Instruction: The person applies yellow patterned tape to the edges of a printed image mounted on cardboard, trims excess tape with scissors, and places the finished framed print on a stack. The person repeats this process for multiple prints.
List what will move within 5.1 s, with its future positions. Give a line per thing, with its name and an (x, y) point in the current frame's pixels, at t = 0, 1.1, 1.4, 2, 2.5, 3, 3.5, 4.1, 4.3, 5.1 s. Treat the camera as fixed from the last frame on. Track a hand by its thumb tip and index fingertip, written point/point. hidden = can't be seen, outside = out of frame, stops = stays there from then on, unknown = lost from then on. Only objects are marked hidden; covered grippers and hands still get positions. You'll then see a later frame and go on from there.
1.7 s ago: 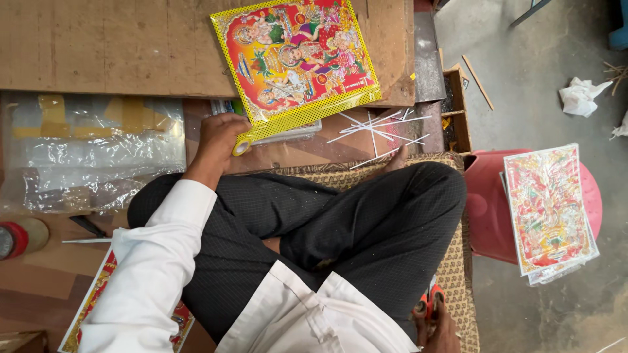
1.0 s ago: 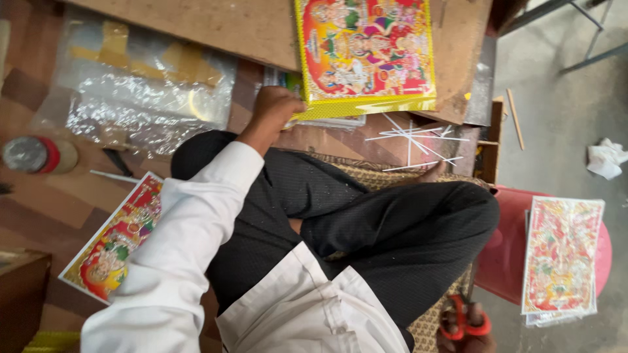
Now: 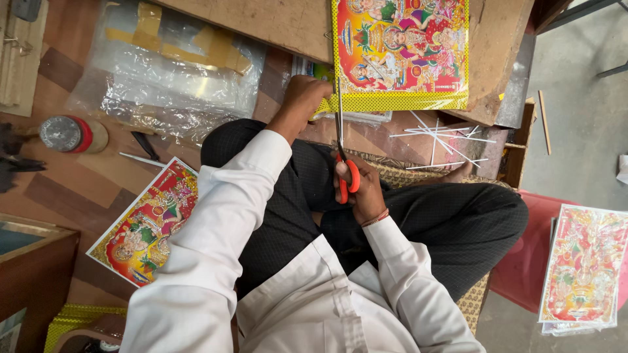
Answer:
yellow-edged mounted deity print: (400, 47) (400, 47) (400, 47) (413, 43) (475, 69) (461, 21) (432, 16) (426, 23) (431, 18) (415, 20)
yellow tape roll: (317, 113) (317, 94) outside (258, 6) stops
orange-handled scissors: (342, 157) (349, 175) (489, 279) (483, 325) stops
left hand: (329, 91)/(327, 96) (316, 74)/(312, 80) (274, 10)/outside (344, 57)/(342, 63) (413, 129)/(413, 132) outside outside outside stops
right hand: (340, 165)/(332, 156) (340, 192)/(340, 173) (457, 277)/(482, 264) (462, 273)/(485, 260) (450, 118)/(442, 115) (545, 52)/(550, 35) (546, 17)/(537, 32) (545, 27)/(548, 24) (535, 5)/outside outside

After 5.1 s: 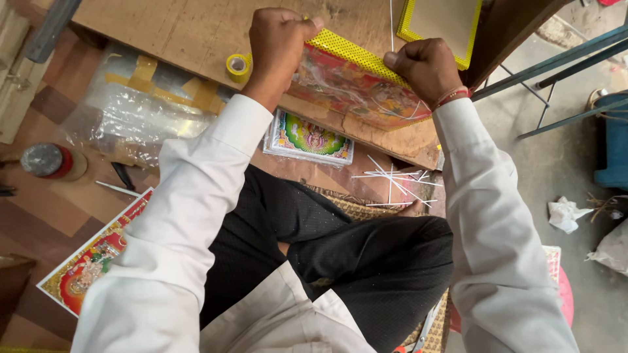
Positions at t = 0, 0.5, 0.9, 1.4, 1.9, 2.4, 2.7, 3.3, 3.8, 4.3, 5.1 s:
yellow-edged mounted deity print: (358, 83) (382, 95) (377, 93) (358, 84) (361, 79) (364, 125) (358, 177) (341, 184) (350, 183) (372, 158) (371, 99)
left hand: (317, 24)/(307, 42) (369, 70)/(376, 64) (367, 64)/(372, 64) (353, 54)/(358, 50) (321, 29)/(302, 7) (318, 30)/(324, 42) (322, 96)/(339, 115) (300, 114)/(329, 124) (319, 122)/(320, 130) (330, 91)/(321, 86) (356, 176)/(355, 168)
right hand: (386, 58)/(398, 69) (383, 60)/(397, 73) (396, 46)/(399, 43) (407, 81)/(408, 70) (446, 84)/(448, 81) (469, 107)/(475, 94) (442, 150)/(456, 141) (329, 214)/(375, 165) (470, 169)/(458, 154) (504, 159)/(477, 154) (400, 186)/(400, 184)

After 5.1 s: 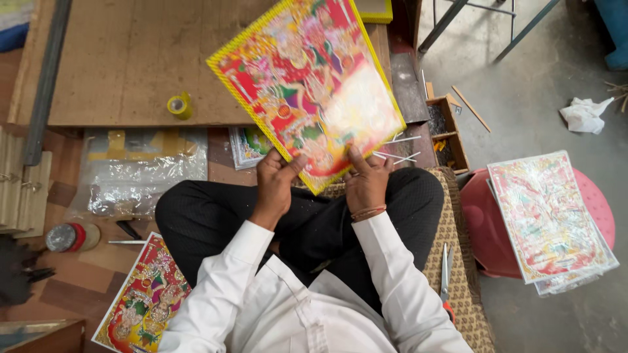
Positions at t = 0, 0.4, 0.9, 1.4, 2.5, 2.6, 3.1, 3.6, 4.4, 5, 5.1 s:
yellow-edged mounted deity print: (309, 83) (318, 101) (348, 60) outside outside stops
plain cardboard backing board: hidden hidden hidden hidden hidden outside outside outside (277, 115) (288, 95) (286, 95)
left hand: (302, 154)/(300, 148) (296, 153)/(297, 145) (308, 104)/(306, 88) outside (247, 118)/(237, 99) (177, 129)/(159, 120) outside outside (231, 40)/(225, 28) (273, 163)/(247, 136) (271, 159)/(252, 140)
right hand: (358, 149)/(360, 148) (366, 157)/(364, 145) (397, 93)/(393, 84) outside (360, 162)/(350, 144) (360, 176)/(352, 162) (371, 158)/(374, 145) (367, 156)/(371, 144) (358, 130)/(356, 116) (333, 138)/(330, 140) (343, 135)/(340, 139)

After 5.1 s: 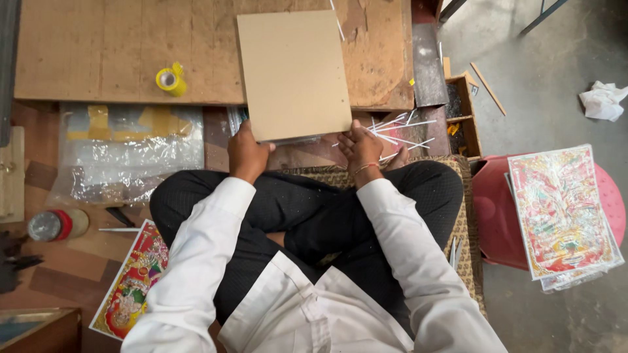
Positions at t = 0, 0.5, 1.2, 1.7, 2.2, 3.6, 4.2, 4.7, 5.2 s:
orange-handled scissors: (455, 255) (455, 255) (455, 255) (455, 255) (455, 255) (455, 255) (455, 255) (443, 290) (446, 304)
white-bordered deity print: (132, 282) (132, 282) (132, 282) (132, 282) (132, 282) hidden (289, 103) stops
left hand: (272, 144)/(251, 121) (252, 142)/(245, 132) (249, 143)/(244, 142) (290, 199)/(269, 196) (297, 178)/(292, 170) (214, 153)/(216, 152) (282, 164)/(261, 150) (305, 157)/(304, 154) (327, 155)/(327, 152)
right hand: (352, 119)/(348, 122) (357, 133)/(359, 123) (351, 131)/(354, 123) (418, 180)/(423, 185) (509, 236)/(524, 232) (306, 202)/(326, 150) (356, 131)/(372, 123) (431, 311)/(442, 305) (448, 304)/(452, 302)

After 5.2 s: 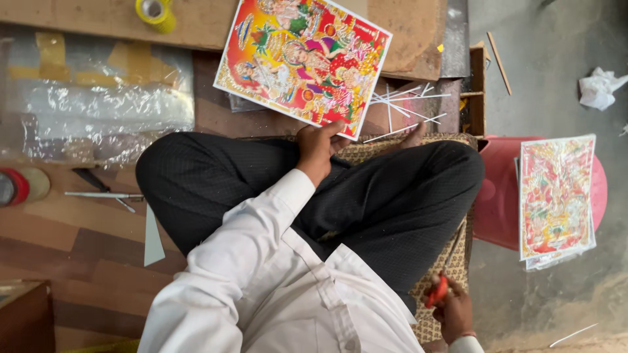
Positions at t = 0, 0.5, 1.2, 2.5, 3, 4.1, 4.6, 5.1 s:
orange-handled scissors: (442, 279) (359, 187) (351, 175) (350, 177) (354, 165) (354, 161) (359, 156) (359, 154)
white-bordered deity print: (302, 59) (286, 61) (288, 69) (288, 68) (299, 74) stops
left hand: (340, 122)/(339, 119) (336, 116)/(336, 113) (340, 120)/(342, 118) (339, 122)/(341, 120) (343, 130)/(344, 125) (343, 134)/(340, 126) (344, 139)/(343, 130) (343, 141)/(342, 133)
right hand: (440, 277)/(441, 275) (364, 195)/(345, 188) (348, 180)/(339, 172) (342, 185)/(338, 174) (353, 166)/(341, 163) (359, 145)/(349, 158) (363, 139)/(351, 147) (362, 134)/(353, 145)

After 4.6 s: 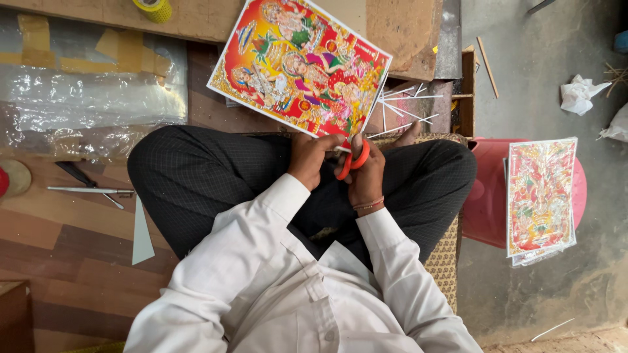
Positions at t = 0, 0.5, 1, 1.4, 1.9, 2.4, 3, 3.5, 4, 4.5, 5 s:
orange-handled scissors: (355, 153) (355, 150) (364, 141) (376, 134) (356, 150) (338, 173) (338, 174) (337, 176) (337, 176) (345, 162) (344, 162)
white-bordered deity print: (299, 67) (298, 67) (302, 73) (285, 33) (289, 37) (297, 50) (297, 60) (295, 61) (296, 60) (306, 61) (305, 63)
left hand: (339, 137)/(338, 127) (338, 138)/(337, 131) (335, 145)/(331, 135) (270, 107)/(270, 101) (293, 97)/(288, 94) (322, 108)/(323, 105) (325, 114)/(326, 110) (325, 116)/(324, 110) (325, 116)/(324, 111) (330, 122)/(331, 116) (330, 121)/(328, 113)
right hand: (359, 136)/(346, 145) (358, 132)/(348, 143) (363, 124)/(354, 135) (369, 127)/(368, 124) (352, 155)/(341, 150) (342, 178)/(325, 176) (337, 177)/(324, 170) (332, 178)/(323, 170) (330, 181)/(324, 171) (342, 160)/(331, 155) (339, 159)/(331, 156)

